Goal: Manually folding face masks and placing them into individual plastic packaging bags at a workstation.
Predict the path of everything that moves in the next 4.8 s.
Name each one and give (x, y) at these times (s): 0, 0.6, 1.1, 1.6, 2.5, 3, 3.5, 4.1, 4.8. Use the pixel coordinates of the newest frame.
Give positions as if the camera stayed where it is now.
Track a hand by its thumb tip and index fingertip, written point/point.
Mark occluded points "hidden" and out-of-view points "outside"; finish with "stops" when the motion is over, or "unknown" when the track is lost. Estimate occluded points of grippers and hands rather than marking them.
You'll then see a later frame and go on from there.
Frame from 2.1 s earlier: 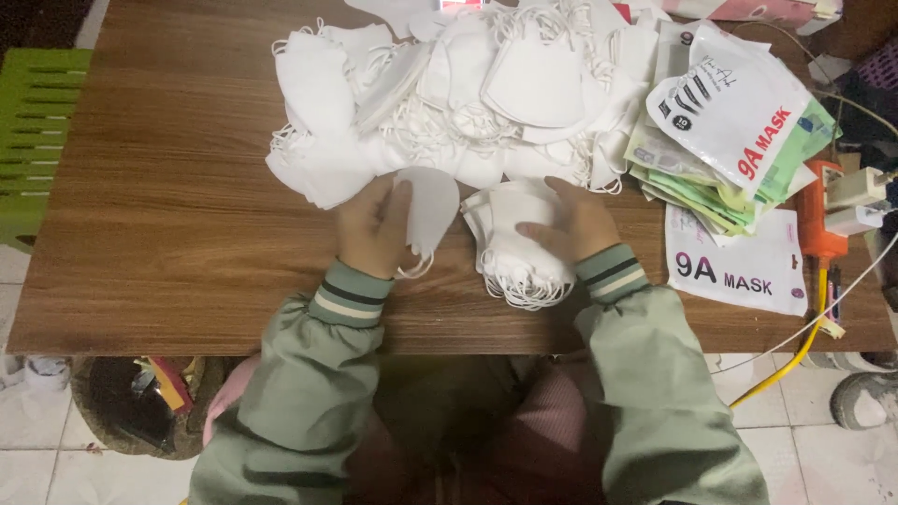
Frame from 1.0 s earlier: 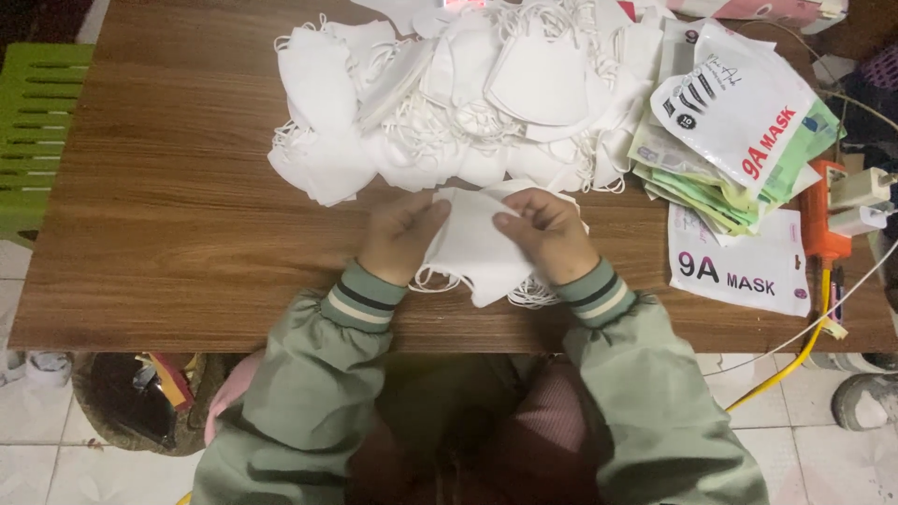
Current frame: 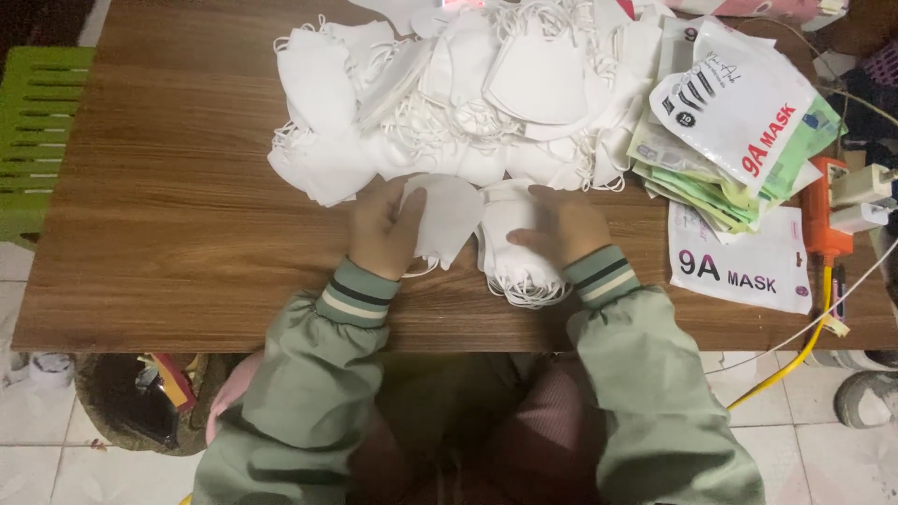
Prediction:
bundle of white face masks: (443, 220) (428, 201) (453, 237) (464, 247) (435, 217) (437, 217) (437, 221) stops
left hand: (422, 183)/(426, 166) (419, 179)/(415, 158) (445, 202)/(450, 191) (459, 209)/(464, 198) (412, 195)/(428, 180) (410, 194)/(430, 180) (415, 197)/(433, 187) (424, 201)/(439, 190) (422, 207)/(439, 194)
right hand: (507, 238)/(530, 191) (535, 205)/(539, 194) (505, 213)/(504, 206) (482, 216)/(482, 211) (507, 249)/(525, 193) (513, 250)/(530, 204) (539, 248)/(566, 212) (567, 202)/(571, 195) (549, 222)/(562, 192)

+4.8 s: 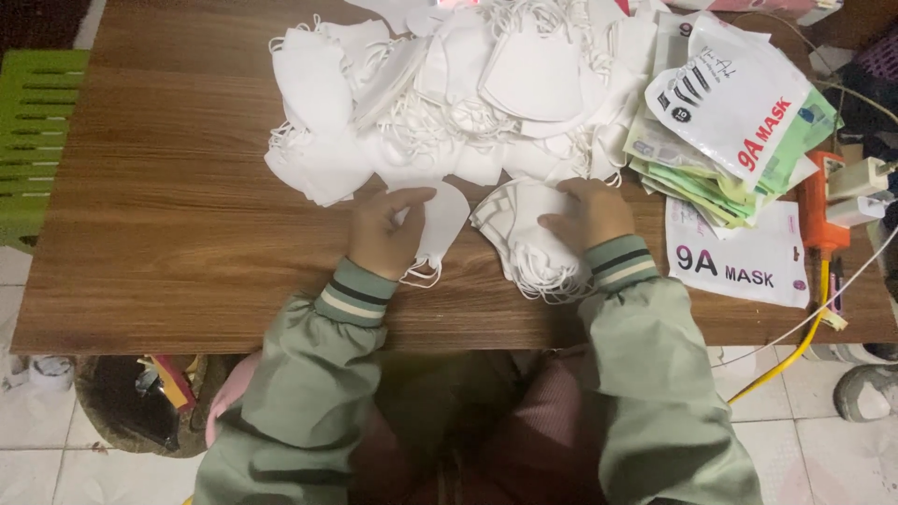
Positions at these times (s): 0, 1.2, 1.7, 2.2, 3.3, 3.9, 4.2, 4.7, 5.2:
bundle of white face masks: (438, 223) (463, 246) (435, 215) (437, 220) (450, 229) (449, 225) (448, 225) (449, 235) (466, 250)
left hand: (419, 204)/(436, 191) (458, 210)/(459, 211) (419, 190)/(428, 193) (421, 195)/(428, 199) (434, 204)/(438, 204) (426, 203)/(427, 198) (428, 202)/(430, 200) (447, 203)/(449, 198) (460, 212)/(462, 215)
right hand: (547, 218)/(559, 188) (488, 221)/(487, 211) (527, 225)/(554, 183) (548, 187)/(555, 176) (525, 210)/(528, 187) (528, 234)/(541, 199) (532, 225)/(534, 205) (506, 217)/(510, 209) (475, 236)/(479, 227)

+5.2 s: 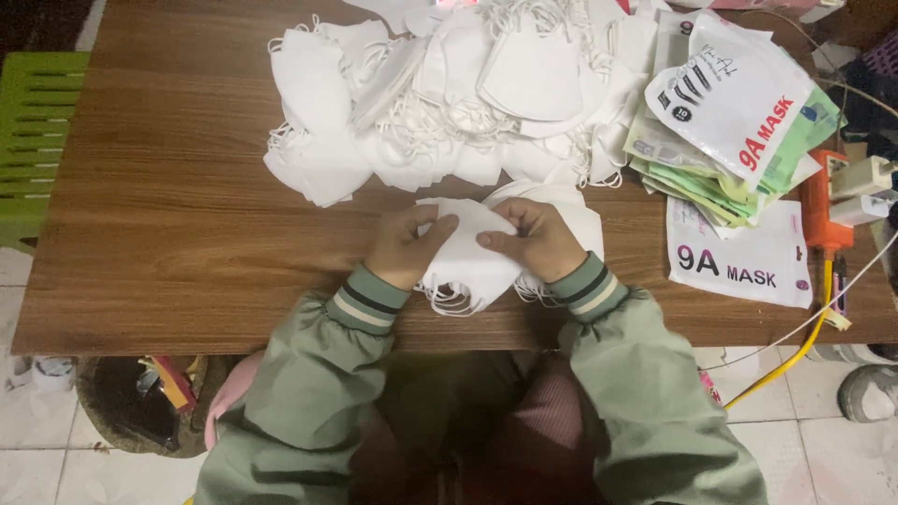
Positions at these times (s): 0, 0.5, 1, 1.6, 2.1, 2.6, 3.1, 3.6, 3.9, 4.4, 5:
bundle of white face masks: (464, 250) (445, 224) (443, 223) (450, 231) (468, 259) (465, 248) (446, 229) (445, 229) (444, 228) (444, 228) (446, 242)
left hand: (458, 212)/(460, 215) (424, 201)/(423, 196) (432, 199)/(431, 195) (441, 208)/(439, 205) (463, 219)/(463, 224) (453, 214)/(441, 208) (432, 203)/(431, 198) (438, 202)/(435, 199) (437, 201)/(432, 196) (431, 204)/(426, 198) (453, 210)/(447, 206)
right hand: (473, 236)/(477, 227) (519, 243)/(536, 191) (531, 230)/(541, 205) (531, 203)/(528, 195) (489, 238)/(487, 199) (497, 219)/(495, 195) (523, 244)/(540, 197) (525, 240)/(543, 209) (548, 225)/(545, 209) (560, 197)/(560, 192) (507, 199)/(516, 189)

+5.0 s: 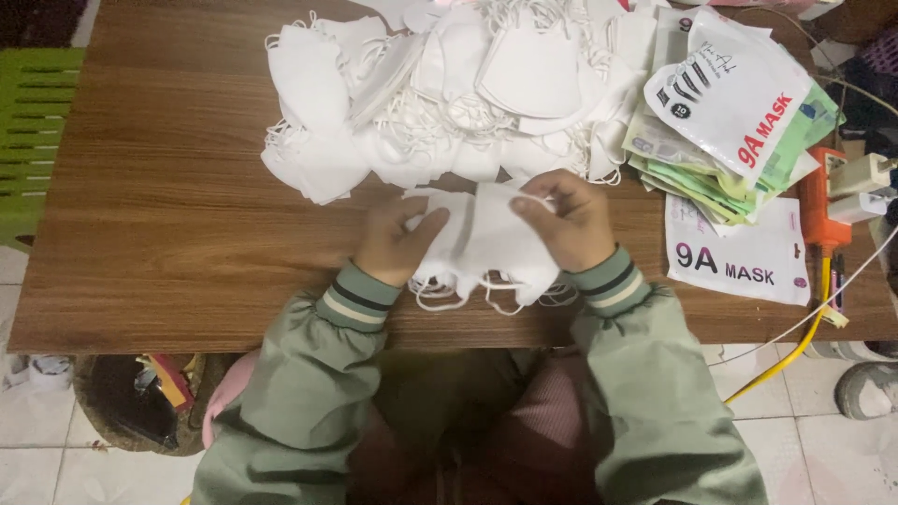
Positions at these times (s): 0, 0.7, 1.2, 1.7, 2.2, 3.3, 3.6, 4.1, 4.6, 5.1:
bundle of white face masks: (446, 241) (453, 231) (463, 248) (465, 243) (425, 262) (436, 272) (460, 294) (450, 237) stops
left hand: (454, 209)/(447, 205) (435, 201)/(423, 194) (465, 215)/(453, 197) (452, 229)/(452, 177) (390, 229)/(386, 207) (348, 178)/(409, 176) (472, 317)/(466, 224) (430, 194)/(434, 192) (458, 203)/(478, 207) (437, 190)/(477, 196)
right hand: (507, 198)/(517, 188) (513, 205)/(515, 193) (467, 232)/(469, 193) (477, 225)/(481, 186) (454, 259)/(445, 230) (448, 283)/(437, 246) (464, 297)/(456, 273) (517, 210)/(491, 178) (501, 224)/(489, 187) (491, 227)/(482, 215)

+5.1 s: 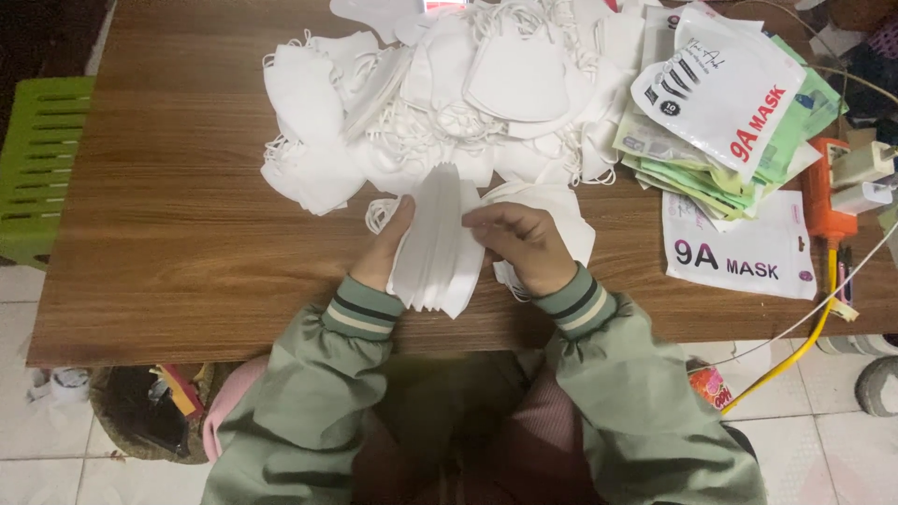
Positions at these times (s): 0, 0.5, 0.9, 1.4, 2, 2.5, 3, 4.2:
left hand: (419, 196)/(460, 200) (418, 203)/(442, 200) (422, 202)/(447, 202) stops
right hand: (478, 230)/(469, 218) (475, 224)/(471, 222) (470, 228)/(465, 211) (480, 216)/(465, 211) (477, 224)/(471, 193) (491, 209)/(472, 209) (482, 216)/(464, 210) (473, 222)/(470, 176)

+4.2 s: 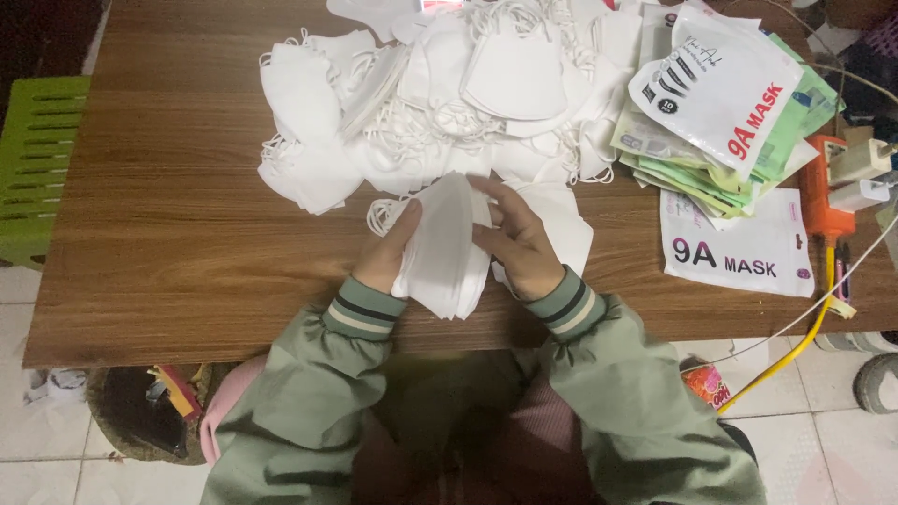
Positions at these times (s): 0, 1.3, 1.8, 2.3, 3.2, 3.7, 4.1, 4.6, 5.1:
bundle of white face masks: (443, 247) (446, 248) (445, 249) (446, 247) (391, 206) (347, 195) (327, 202) (261, 203) (249, 225)
white bag with red 9A MASK lettering: (717, 87) (717, 87) (717, 87) (717, 87) (717, 87) (727, 89) (728, 88) (542, 103) (352, 281)
left hand: (424, 203)/(447, 196) (432, 205)/(448, 196) (427, 208)/(445, 197) (425, 207)/(441, 199) (402, 205)/(365, 180) (346, 183)/(317, 156) (323, 194)/(298, 172) (248, 200)/(224, 182) (240, 215)/(184, 200)
right hand: (470, 221)/(468, 175) (485, 215)/(469, 195) (480, 212)/(461, 192) (475, 222)/(468, 175) (576, 169)/(570, 154) (668, 163)/(682, 132) (656, 158)/(667, 131) (492, 226)/(505, 175) (352, 283)/(353, 248)

